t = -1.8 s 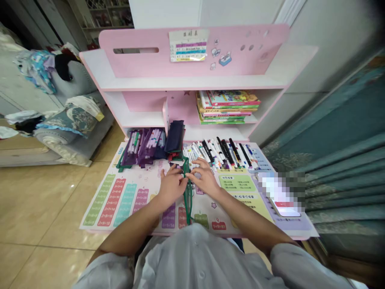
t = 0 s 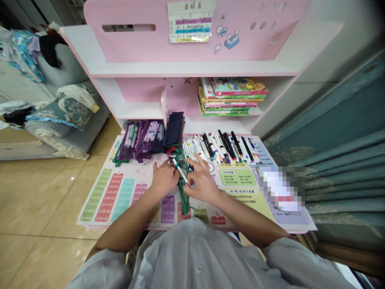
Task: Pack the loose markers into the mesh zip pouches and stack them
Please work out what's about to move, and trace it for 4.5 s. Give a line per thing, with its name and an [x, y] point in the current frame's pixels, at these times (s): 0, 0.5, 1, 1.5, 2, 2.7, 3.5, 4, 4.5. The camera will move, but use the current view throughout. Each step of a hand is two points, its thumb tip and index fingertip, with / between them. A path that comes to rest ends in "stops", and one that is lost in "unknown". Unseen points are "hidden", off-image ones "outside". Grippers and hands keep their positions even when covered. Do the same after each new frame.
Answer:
right hand: [190, 185]/[192, 188] [188, 186]/[190, 189] [181, 184]/[184, 185] [199, 159]/[203, 160] [202, 159]/[204, 159] [190, 181]/[193, 185] [183, 184]/[186, 188] [183, 177]/[185, 177] [199, 161]/[203, 163]

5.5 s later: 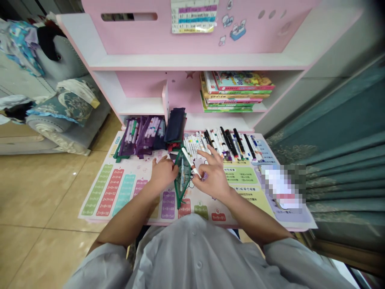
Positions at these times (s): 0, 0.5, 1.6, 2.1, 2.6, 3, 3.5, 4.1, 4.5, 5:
white marker: [189, 161] [183, 166] [182, 171] stops
white marker: hidden hidden hidden hidden [200, 147] [192, 154] [186, 167] stops
right hand: [198, 175]/[202, 180] [185, 179]/[188, 184] [202, 153]/[205, 154] [205, 155]/[207, 153] [202, 155]/[203, 158] [199, 167]/[203, 172] [191, 179]/[195, 183] [187, 172]/[191, 174] [211, 154]/[215, 153] [212, 155]/[215, 154]

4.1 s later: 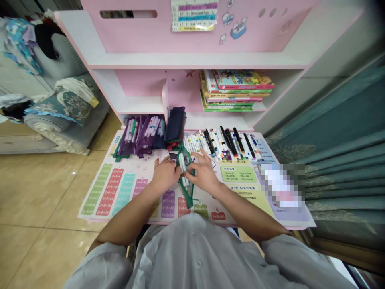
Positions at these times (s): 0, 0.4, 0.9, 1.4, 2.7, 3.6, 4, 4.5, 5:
black marker: [209, 141] [209, 141] [209, 142] [197, 152] [182, 166] hidden hidden hidden hidden
white marker: hidden hidden hidden hidden hidden [207, 145] [202, 150] [190, 165] [184, 167]
right hand: [186, 171]/[191, 174] [211, 153]/[215, 152] [212, 154]/[215, 153] [207, 156]/[211, 160] [187, 175]/[190, 179] [210, 153]/[211, 155] [204, 159]/[207, 163] [197, 173]/[202, 176] [188, 177]/[191, 178]

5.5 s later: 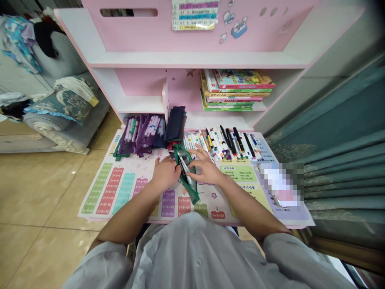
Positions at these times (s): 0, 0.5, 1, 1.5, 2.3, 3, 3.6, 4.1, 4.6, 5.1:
white marker: hidden [203, 143] [203, 143] [203, 143] [197, 154] [186, 167] [186, 168] hidden hidden hidden
right hand: [189, 172]/[192, 171] [206, 151]/[207, 153] [207, 150]/[207, 151] [204, 152]/[207, 154] [201, 166]/[207, 172] [192, 177]/[197, 181] [190, 179]/[196, 180] [201, 196]/[199, 188] [199, 195]/[197, 192] [185, 186]/[187, 188]

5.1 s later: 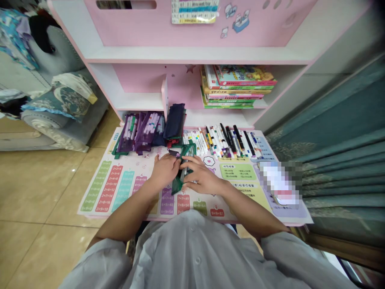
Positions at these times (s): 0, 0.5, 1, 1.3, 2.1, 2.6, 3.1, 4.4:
green mesh zip pouch: [183, 169] [184, 164] [185, 156] [186, 155] [185, 152] [185, 153] [185, 160] [182, 158]
left hand: [179, 160]/[178, 168] [192, 169]/[184, 166] [189, 178]/[183, 168] [183, 173]/[184, 165] [180, 169]/[180, 173] [178, 172]/[177, 174] [171, 177]/[173, 180] [165, 170]/[165, 172]
right hand: [184, 184]/[186, 186] [187, 175]/[187, 179] [187, 171]/[189, 176] [185, 170]/[185, 174] [185, 166]/[183, 169] [181, 168]/[181, 171] [179, 175]/[179, 180] [175, 165]/[175, 170]

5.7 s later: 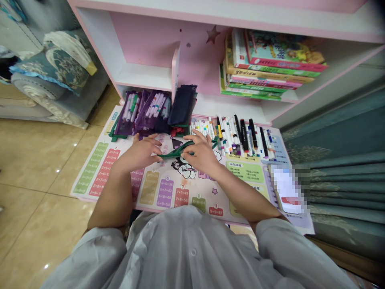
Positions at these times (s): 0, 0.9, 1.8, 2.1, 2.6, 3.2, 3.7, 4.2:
left hand: [160, 159]/[161, 161] [157, 157]/[157, 160] [155, 156]/[155, 159] stops
right hand: [183, 153]/[183, 159] [190, 150]/[190, 155] [197, 146]/[196, 151] [199, 146]/[199, 150] [201, 145]/[199, 148] [205, 142]/[202, 146] [207, 141]/[203, 144] [209, 140]/[207, 141]

